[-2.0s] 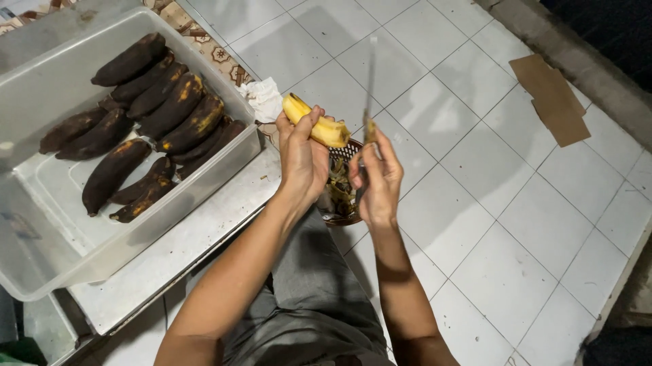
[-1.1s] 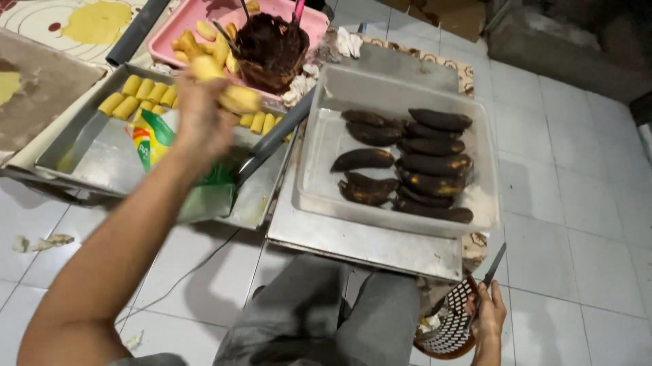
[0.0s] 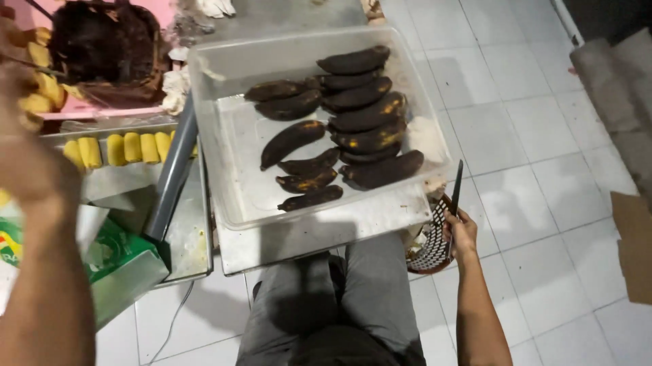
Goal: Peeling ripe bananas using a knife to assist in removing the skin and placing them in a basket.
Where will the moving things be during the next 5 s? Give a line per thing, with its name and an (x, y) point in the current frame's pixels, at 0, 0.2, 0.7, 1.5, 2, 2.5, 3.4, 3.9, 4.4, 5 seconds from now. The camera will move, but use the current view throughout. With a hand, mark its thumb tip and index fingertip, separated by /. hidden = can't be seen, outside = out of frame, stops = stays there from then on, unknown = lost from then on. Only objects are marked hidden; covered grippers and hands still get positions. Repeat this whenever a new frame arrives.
kitchen knife: (455, 195) (455, 206) (462, 225) (475, 236) (549, 226) (553, 205) (553, 218) (556, 227) (554, 225) (518, 195)
dark-skinned ripe banana: (289, 106) (289, 106) (304, 103) (318, 80) (494, 176) (502, 218) (511, 239) (509, 225) (492, 246) (476, 239)
left hand: (27, 99)/(44, 87) (265, 122)/(264, 104) (309, 130)/(291, 118) (310, 58)/(322, 73) (520, 160)/(520, 150) (521, 211)/(516, 205) (512, 238)/(524, 227) (501, 221)/(502, 201) (502, 226)/(503, 216) (488, 219)/(494, 221)
right hand: (447, 211)/(450, 207) (446, 220)/(451, 214) (453, 244)/(462, 233) (465, 252)/(474, 238) (557, 244)/(564, 208) (567, 245)/(586, 209) (571, 259)/(561, 235) (567, 262)/(546, 237) (559, 253)/(552, 232) (517, 221)/(522, 201)

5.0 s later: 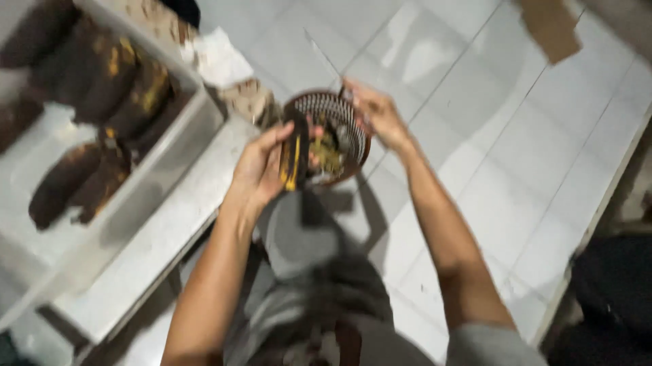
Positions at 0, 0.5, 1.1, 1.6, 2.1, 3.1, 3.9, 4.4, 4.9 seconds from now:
kitchen knife: (336, 73) (323, 94) (287, 151) (296, 123) (311, 98) (317, 123) (306, 126) (309, 143) (314, 126)
dark-skinned ripe banana: (294, 151) (296, 132) (303, 130) (304, 142) (302, 180) (293, 133) (301, 130) stops
left hand: (287, 126)/(306, 121) (281, 100)/(297, 114) (278, 97)/(296, 112) (287, 105)/(298, 117) (295, 146)/(315, 163) (279, 120)/(278, 106) (290, 122)/(287, 102) (278, 116)/(282, 101) (289, 120)/(287, 102)
right hand: (351, 99)/(347, 75) (342, 115)/(338, 94) (318, 168)/(311, 128) (331, 147)/(322, 122) (329, 118)/(325, 105) (329, 134)/(322, 116) (329, 151)/(318, 130) (327, 154)/(318, 131) (336, 151)/(320, 143)

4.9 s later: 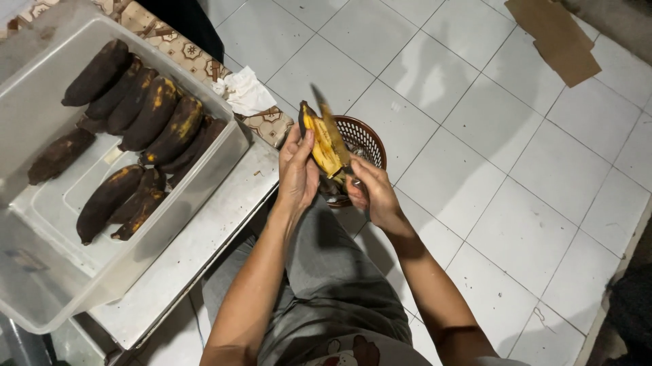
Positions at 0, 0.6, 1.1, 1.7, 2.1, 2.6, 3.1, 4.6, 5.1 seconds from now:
kitchen knife: (334, 137) (329, 105) (338, 102) (354, 116) (334, 139) (336, 151) (354, 142) (352, 128) (329, 145)
dark-skinned ripe banana: (320, 140) (337, 147) (334, 142) (335, 146) (325, 136) (322, 136) (328, 138) (324, 158) (319, 170)
left hand: (311, 131)/(309, 114) (341, 143)/(330, 121) (333, 143)/(325, 120) (334, 136)/(330, 123) (327, 133)/(313, 119) (326, 132)/(308, 117) (316, 131)/(315, 121) (320, 146)/(323, 141) (333, 168)/(324, 152)
right hand: (356, 162)/(340, 153) (354, 150)/(349, 128) (359, 140)/(343, 131) (370, 137)/(357, 146) (353, 166)/(344, 147) (353, 168)/(345, 149) (370, 160)/(349, 172) (369, 155)/(364, 147) (340, 150)/(337, 142)

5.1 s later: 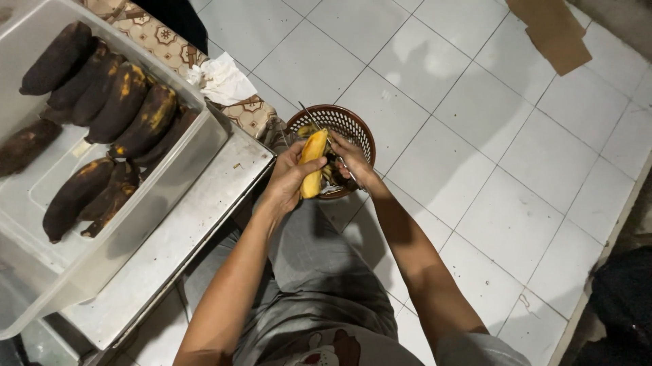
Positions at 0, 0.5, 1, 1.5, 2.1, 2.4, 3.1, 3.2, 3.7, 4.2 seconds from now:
kitchen knife: (324, 137) (343, 123) (337, 124) (347, 119) (338, 133) (317, 130) (310, 133) (314, 128) (305, 146) (333, 129)
dark-skinned ripe banana: (313, 163) (312, 157) (322, 157) (320, 153) (309, 140) (309, 133) (308, 129) (310, 132) (309, 128) (312, 133)
left hand: (327, 161)/(318, 144) (329, 163)/(313, 145) (339, 164)/(328, 136) (336, 145)/(325, 117) (293, 118)/(310, 115) (287, 113)/(305, 109) (285, 108)/(311, 105) (288, 108)/(313, 105) (289, 103)/(309, 98) (293, 108)/(309, 102)
right hand: (335, 143)/(332, 135) (355, 133)/(346, 130) (361, 140)/(345, 132) (363, 129)/(351, 154) (359, 153)/(354, 125) (343, 156)/(337, 126) (337, 157)/(329, 136) (341, 153)/(331, 134) (335, 165)/(327, 132) (351, 148)/(334, 139)

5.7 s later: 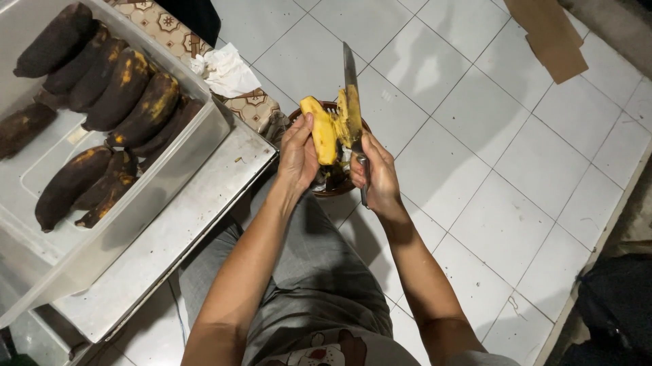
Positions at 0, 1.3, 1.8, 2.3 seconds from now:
kitchen knife: (354, 114) (348, 117) (377, 84) (387, 69)
dark-skinned ripe banana: (322, 131) (318, 134) (315, 155) (307, 164)
left hand: (310, 118)/(313, 109) (304, 115)/(313, 118) (311, 134)/(328, 135) (305, 146)/(327, 144)
right hand: (366, 136)/(356, 123) (366, 147)/(355, 130) (390, 109)/(381, 93) (399, 95)/(390, 75)

